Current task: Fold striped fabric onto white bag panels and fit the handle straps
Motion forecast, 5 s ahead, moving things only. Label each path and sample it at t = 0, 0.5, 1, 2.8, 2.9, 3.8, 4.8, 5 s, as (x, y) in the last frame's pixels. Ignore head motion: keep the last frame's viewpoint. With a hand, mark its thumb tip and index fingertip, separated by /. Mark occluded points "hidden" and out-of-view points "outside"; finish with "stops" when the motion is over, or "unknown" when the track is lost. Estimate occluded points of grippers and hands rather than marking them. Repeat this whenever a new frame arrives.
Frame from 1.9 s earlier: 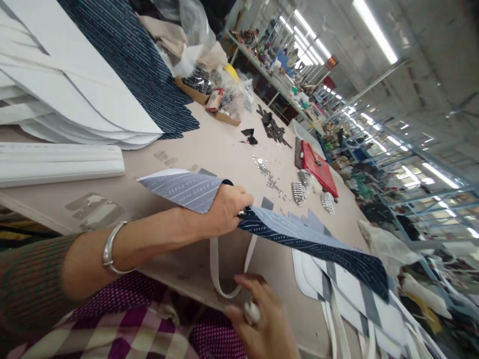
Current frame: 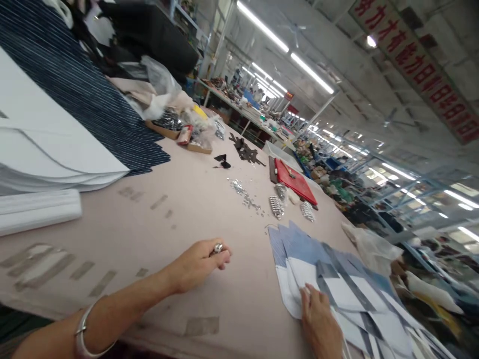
striped bag panel with white handle: (49, 115) (49, 115) (49, 115) outside outside (150, 264) (171, 286) (156, 294)
small silver snap fasteners: (217, 248) (185, 231) (164, 237) hidden hidden (87, 259) hidden hidden
left hand: (232, 254)/(232, 261) (197, 233)/(201, 237) (162, 241)/(169, 245) unknown
right hand: (311, 303)/(302, 292) (239, 245)/(241, 237) (168, 239)/(156, 232) outside (16, 129)/(19, 132) (115, 234)/(103, 233) (215, 251)/(215, 252) (214, 256)/(214, 257)

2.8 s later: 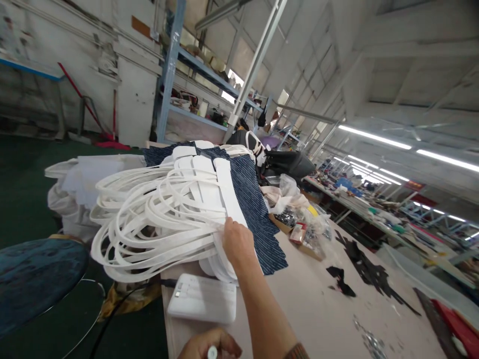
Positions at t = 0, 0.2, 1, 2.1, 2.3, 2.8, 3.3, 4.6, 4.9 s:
striped bag panel with white handle: (238, 204) (239, 206) outside outside outside outside outside outside outside
right hand: (229, 231)/(226, 229) (237, 234)/(235, 234) outside outside outside outside unknown

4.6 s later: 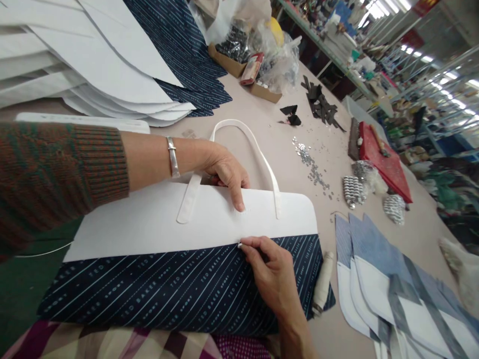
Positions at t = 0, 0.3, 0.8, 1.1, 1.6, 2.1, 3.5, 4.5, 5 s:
striped bag panel with white handle: (191, 254) (195, 255) (202, 257) (201, 259) (199, 220) hidden (228, 226) stops
small silver stud: (239, 245) (238, 244) (239, 243) (237, 239) (244, 213) hidden hidden hidden hidden
left hand: (242, 215)/(243, 212) (239, 223)/(245, 226) (238, 222)/(241, 228) (240, 221)/(242, 226) (247, 189)/(256, 199) unknown
right hand: (246, 245)/(239, 245) (245, 245)/(237, 245) (242, 241)/(243, 251) (241, 238)/(245, 248) (315, 264)/(318, 255) (352, 267)/(342, 257) (249, 215)/(251, 215) (251, 215)/(245, 217) (250, 214)/(245, 214)

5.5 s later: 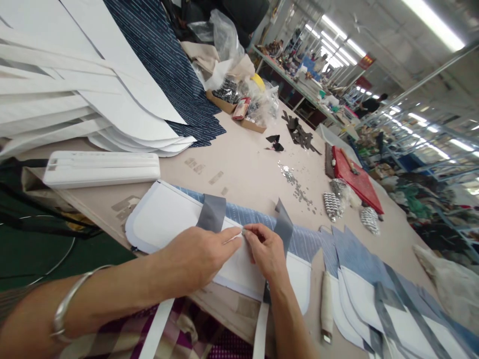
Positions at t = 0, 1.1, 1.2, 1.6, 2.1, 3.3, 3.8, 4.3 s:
striped bag panel with white handle: (225, 239) (236, 237) (232, 239) (225, 230) (213, 223) (213, 226) (211, 228) (209, 231)
white-handled hand tool: (327, 306) (333, 301) (346, 298) (276, 239) (268, 237) (259, 224) (217, 205) (264, 208)
left hand: (221, 252)/(240, 243) (224, 243)/(242, 239) (223, 244)/(241, 240) (228, 246)/(242, 241) stops
right hand: (247, 231)/(242, 231) (330, 289)/(340, 287) (346, 285)/(350, 280) (308, 221)/(299, 232) (297, 219)/(291, 227) (254, 206)/(250, 224) (207, 196)/(211, 213) (260, 184)/(257, 205)

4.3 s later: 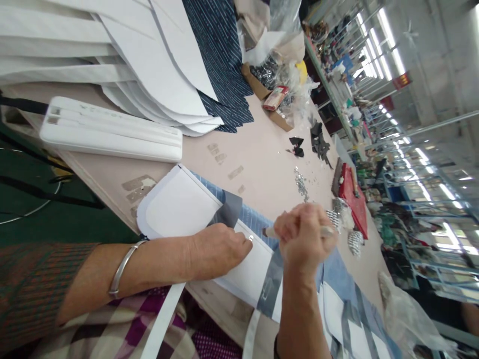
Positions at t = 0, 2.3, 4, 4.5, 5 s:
striped bag panel with white handle: (232, 239) outside outside stops
striped bag panel with white handle: (198, 45) hidden hidden hidden (228, 243)
white-handled hand tool: (299, 232) hidden (324, 313) stops
left hand: (235, 249)/(239, 253) (257, 298)/(256, 289) unknown
right hand: (303, 206)/(290, 227) (346, 316)/(346, 310) (265, 248)/(260, 238) (301, 274)/(288, 258) unknown

